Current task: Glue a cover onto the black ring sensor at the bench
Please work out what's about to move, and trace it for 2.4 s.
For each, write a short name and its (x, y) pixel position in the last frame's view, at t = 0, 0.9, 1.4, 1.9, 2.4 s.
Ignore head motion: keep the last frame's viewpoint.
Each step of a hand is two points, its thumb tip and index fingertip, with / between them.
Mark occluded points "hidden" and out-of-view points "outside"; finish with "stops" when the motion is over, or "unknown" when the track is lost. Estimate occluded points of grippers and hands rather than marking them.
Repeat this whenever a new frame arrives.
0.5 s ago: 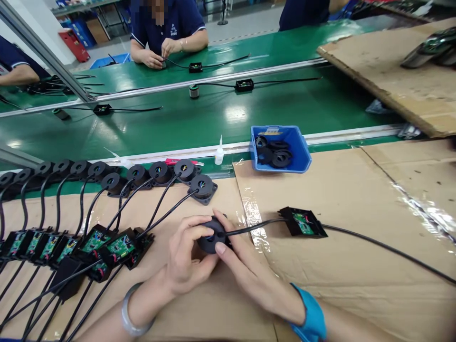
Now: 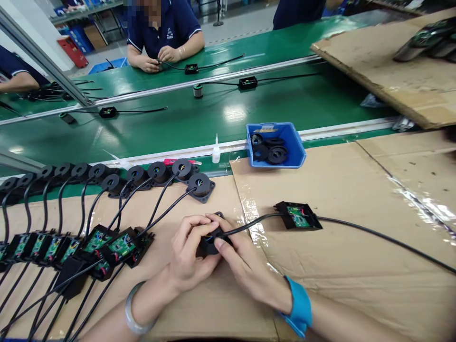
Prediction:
left hand: (213, 241)/(217, 226) (215, 243)/(214, 225) (218, 249)/(215, 217) (213, 244)/(216, 221) (215, 247)/(218, 228)
right hand: (215, 237)/(206, 211) (218, 240)/(209, 214) (219, 241)/(210, 216) (218, 242)/(208, 223) (218, 241)/(207, 225)

